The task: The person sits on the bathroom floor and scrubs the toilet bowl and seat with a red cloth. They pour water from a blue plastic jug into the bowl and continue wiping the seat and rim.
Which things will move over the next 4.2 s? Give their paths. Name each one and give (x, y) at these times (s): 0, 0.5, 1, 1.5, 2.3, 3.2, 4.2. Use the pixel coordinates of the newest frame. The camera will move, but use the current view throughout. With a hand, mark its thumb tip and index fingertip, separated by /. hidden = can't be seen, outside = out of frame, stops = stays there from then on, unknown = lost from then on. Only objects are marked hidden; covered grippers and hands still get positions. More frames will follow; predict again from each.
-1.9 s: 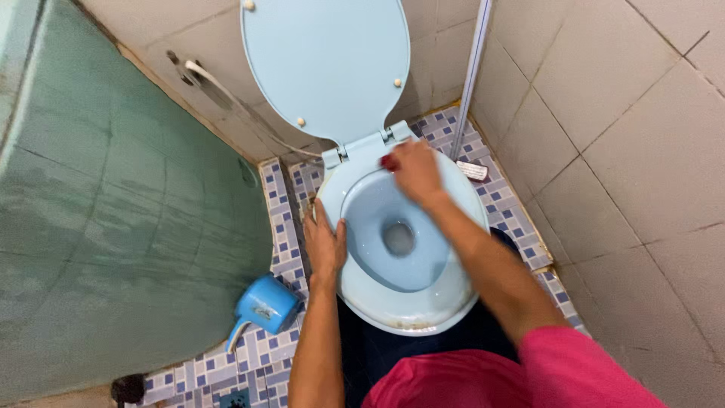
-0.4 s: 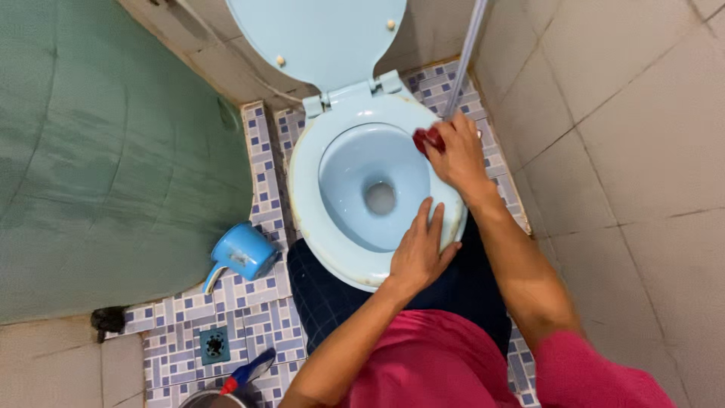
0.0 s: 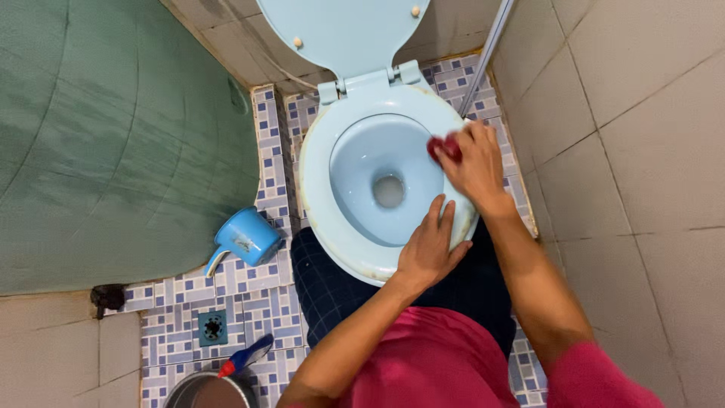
red cloth: (444, 148) (448, 202) (457, 185) (482, 176) (434, 233) (328, 244) (317, 84)
left hand: (470, 248)/(449, 202) (463, 259)/(444, 214) (454, 260)/(435, 221) (453, 262)/(436, 217) (382, 251)/(358, 207) (283, 193)/(301, 166) (343, 135)/(313, 111)
right hand: (442, 161)/(454, 151) (442, 183)/(454, 181) (454, 182)/(468, 187) (473, 188)/(486, 193) (429, 232)/(437, 229) (322, 236)/(318, 222) (325, 95)/(325, 83)

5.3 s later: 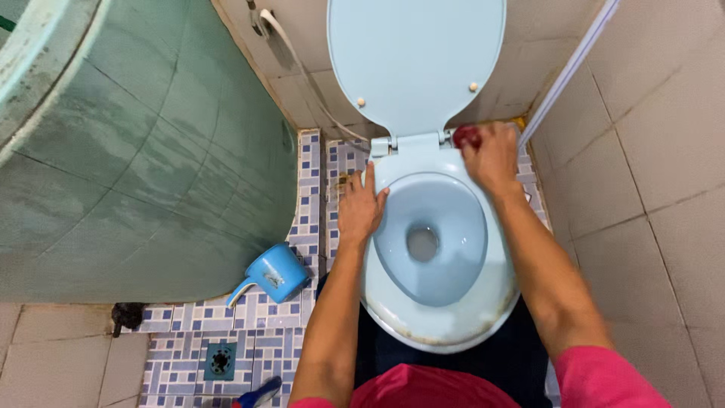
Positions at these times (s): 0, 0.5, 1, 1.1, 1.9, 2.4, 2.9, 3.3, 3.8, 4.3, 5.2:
red cloth: (467, 137) (464, 151) (437, 147) (388, 164) (451, 147) (427, 134) (477, 82) (475, 70) (469, 78) (491, 106) (484, 88)
left hand: (388, 191)/(368, 164) (386, 191)/(366, 165) (385, 190)/(368, 164) (386, 190)/(369, 161) (384, 186)/(368, 159) (383, 185)/(367, 160) (382, 184)/(366, 157) (385, 185)/(369, 158) (382, 186)/(366, 159) (430, 170)/(416, 132) (431, 163)/(416, 128)
right hand: (460, 148)/(470, 138) (460, 157)/(465, 147) (429, 153)/(433, 149) (404, 169)/(405, 153) (461, 158)/(468, 145) (428, 138)/(435, 126) (464, 78)/(474, 79) (475, 76)/(485, 68) (474, 82)/(483, 81) (497, 88)/(493, 88) (478, 83)/(489, 71)

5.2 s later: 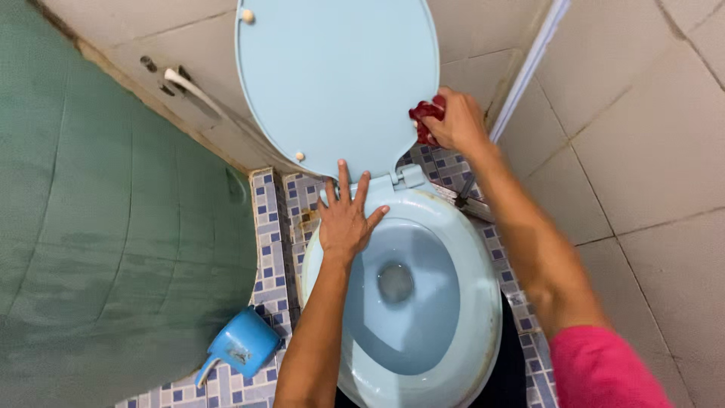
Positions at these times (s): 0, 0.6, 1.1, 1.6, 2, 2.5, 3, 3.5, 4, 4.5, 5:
red cloth: (427, 119) (427, 127) (427, 119) (419, 114) (425, 110) (435, 57) (423, 24) outside outside (251, 3) (246, 44)
right hand: (419, 117)/(429, 101) (424, 113)/(420, 117) (419, 114)/(424, 110) (414, 113)/(420, 121) (420, 111)/(432, 116) (430, 50)/(437, 50) (423, 39)/(430, 31) outside outside (254, 0)/outside (239, 34)/(243, 29)

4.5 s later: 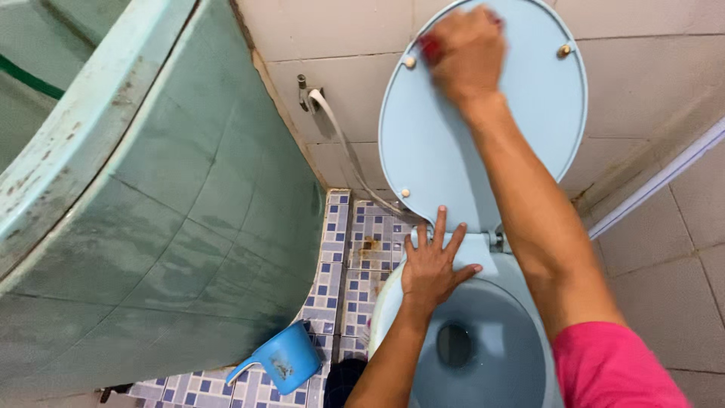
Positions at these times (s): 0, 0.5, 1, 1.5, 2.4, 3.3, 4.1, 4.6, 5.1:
red cloth: (432, 46) (413, 81) (404, 117) (422, 175) (325, 341) outside (395, 286) (441, 243) (395, 239)
blue plastic jug with handle: (289, 358) (289, 358) (289, 358) (289, 358) (289, 358) (244, 343) (486, 231) (506, 259) (463, 212)
left hand: (479, 269)/(462, 225) (480, 272)/(463, 226) (478, 273)/(463, 229) (482, 270)/(448, 226) (330, 329)/(328, 324) (222, 376)/(256, 372) (381, 258)/(382, 256) (454, 253)/(415, 206) (402, 230)/(367, 192)
right hand: (435, 45)/(436, 43) (409, 70)/(416, 68) (404, 121)/(410, 112) (418, 184)/(418, 173) (316, 329)/(313, 328) (288, 406)/(274, 383) (488, 279)/(486, 279) (490, 293)/(493, 294) (446, 266)/(456, 252)

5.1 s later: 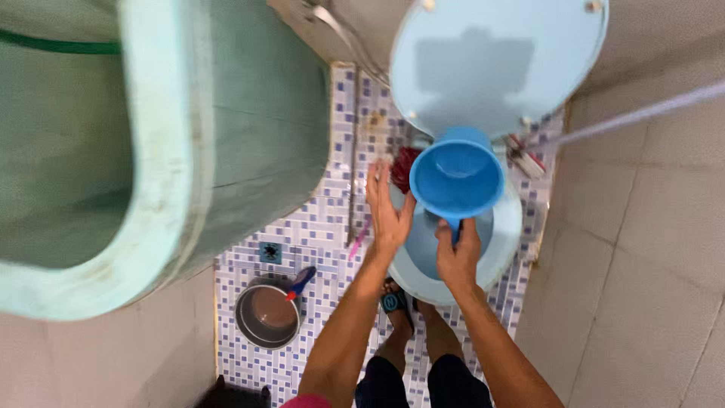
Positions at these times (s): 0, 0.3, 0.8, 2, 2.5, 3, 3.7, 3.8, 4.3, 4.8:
blue plastic jug with handle: (458, 175) (279, 154) (4, 141) (136, 109) (28, 133) outside (495, 15) outside outside outside
left hand: (415, 191)/(388, 164) (241, 218)/(244, 210) (5, 185)/outside (62, 159)/(56, 131) outside outside (403, 25)/outside (435, 2)/outside outside outside
right hand: (445, 221)/(451, 208) (287, 231)/(291, 211) (44, 164)/(44, 137) (142, 125)/(160, 124) (44, 143)/(80, 148) outside/(30, 216) (467, 103)/(470, 113) (487, 85)/(492, 97) (536, 50)/(536, 65) (594, 36)/(595, 56)

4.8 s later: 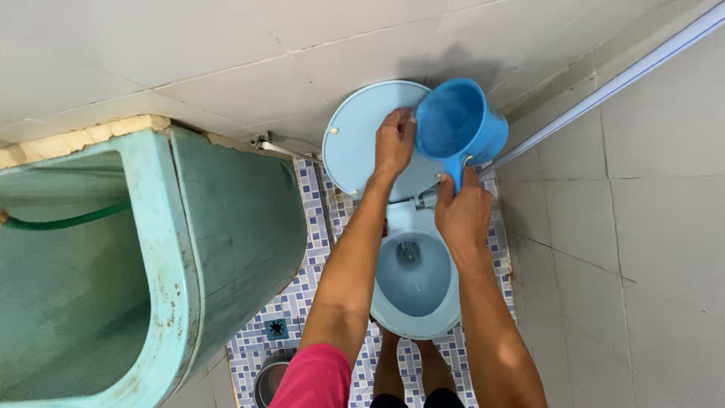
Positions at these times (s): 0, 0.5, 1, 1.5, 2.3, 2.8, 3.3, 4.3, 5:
blue plastic jug with handle: (460, 122) (485, 122) (437, 103) (441, 115) (454, 140) (439, 150) (461, 101) (440, 162) (507, 161)
left hand: (412, 117)/(410, 109) (409, 116)/(407, 108) (364, 109)/(358, 100) (359, 123)/(339, 100) (424, 155)/(429, 149) (414, 155)/(404, 131) (410, 157)/(417, 153) (402, 189)/(403, 183) (431, 179)/(429, 181)
right hand: (445, 175)/(455, 180) (468, 169)/(477, 172) (431, 163)/(437, 167) (432, 176)/(442, 172) (453, 197)/(461, 194) (429, 181)/(423, 190) (445, 134)/(449, 130) (427, 208)/(444, 195) (488, 207)/(501, 198)

